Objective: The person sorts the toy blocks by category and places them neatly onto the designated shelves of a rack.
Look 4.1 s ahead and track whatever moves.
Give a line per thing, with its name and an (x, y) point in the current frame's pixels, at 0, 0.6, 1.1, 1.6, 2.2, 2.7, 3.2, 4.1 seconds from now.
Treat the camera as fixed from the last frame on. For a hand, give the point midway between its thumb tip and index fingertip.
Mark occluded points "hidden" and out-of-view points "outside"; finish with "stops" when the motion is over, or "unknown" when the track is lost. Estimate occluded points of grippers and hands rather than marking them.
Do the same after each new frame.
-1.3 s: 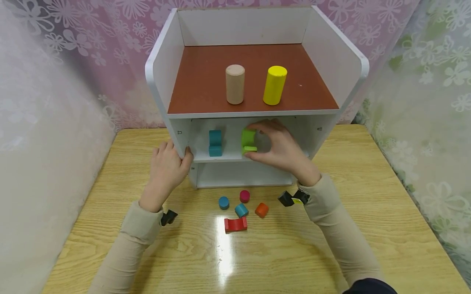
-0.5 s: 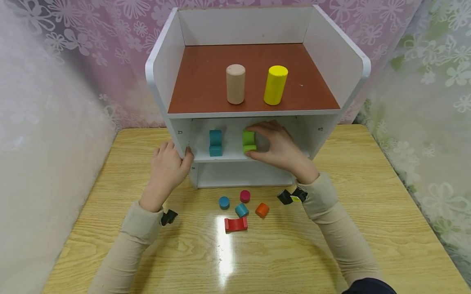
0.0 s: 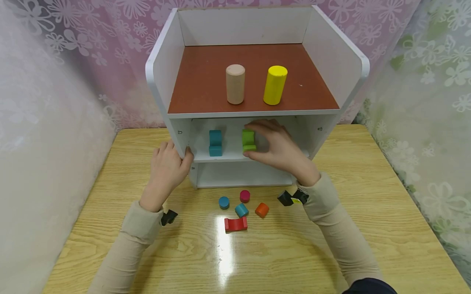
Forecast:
right hand: (249, 142) (251, 150) (247, 170) (242, 193) (244, 211) (243, 222) (239, 216) (239, 219)

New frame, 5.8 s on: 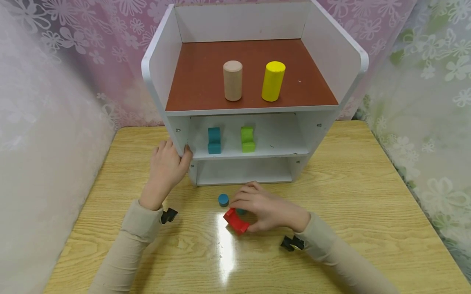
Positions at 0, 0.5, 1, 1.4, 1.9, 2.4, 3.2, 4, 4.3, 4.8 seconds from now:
red arch block: (236, 221) (244, 213) (255, 199) (264, 178) (272, 155) (277, 139) stops
right hand: (242, 218) (250, 210) (261, 197) (272, 177) (279, 155) (284, 140) (288, 140) (277, 139) (276, 143) (270, 159)

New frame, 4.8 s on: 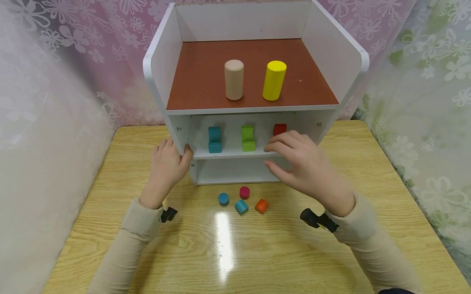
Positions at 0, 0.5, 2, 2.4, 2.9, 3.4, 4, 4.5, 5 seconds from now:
small blue cylinder: (224, 199) (224, 199) (223, 199) (223, 199) (220, 194) (214, 181) (212, 171) stops
right hand: (270, 158) (256, 179) (228, 199) (226, 199) (223, 194) (217, 180) (214, 170) (214, 170) (212, 167)

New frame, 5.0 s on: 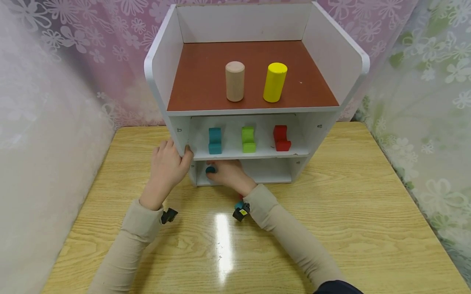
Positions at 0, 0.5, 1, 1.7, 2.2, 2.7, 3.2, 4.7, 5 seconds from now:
small magenta cylinder: hidden (244, 195) (244, 195) (244, 195) (245, 194) (245, 194) (243, 191) (231, 171) (231, 171)
right hand: (212, 168) (218, 167) (231, 173) (248, 190) (249, 195) (249, 195) (246, 191) (235, 173) (235, 172)

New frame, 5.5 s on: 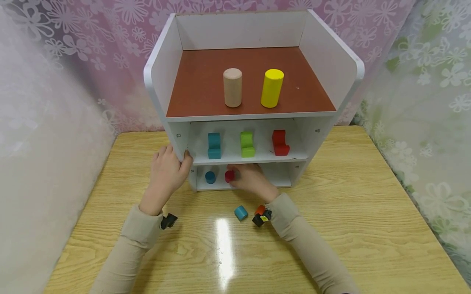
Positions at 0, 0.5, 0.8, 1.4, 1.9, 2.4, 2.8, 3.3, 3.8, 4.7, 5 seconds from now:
small teal cylinder: (241, 213) (241, 213) (241, 213) (241, 213) (241, 213) (240, 211) (240, 210) (242, 204) (245, 196) (249, 176) (250, 175)
right hand: (234, 176) (239, 176) (241, 181) (244, 200) (242, 209) (241, 211) (242, 210) (246, 204) (249, 197) (253, 179) (254, 176)

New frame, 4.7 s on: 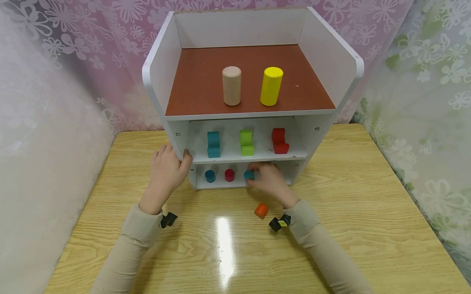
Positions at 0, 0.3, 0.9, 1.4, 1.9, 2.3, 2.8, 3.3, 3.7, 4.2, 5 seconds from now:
right hand: (252, 177) (254, 175) (254, 174) (254, 173) (254, 173) (257, 181) (263, 194) (264, 209) (264, 213) (264, 212) (265, 204)

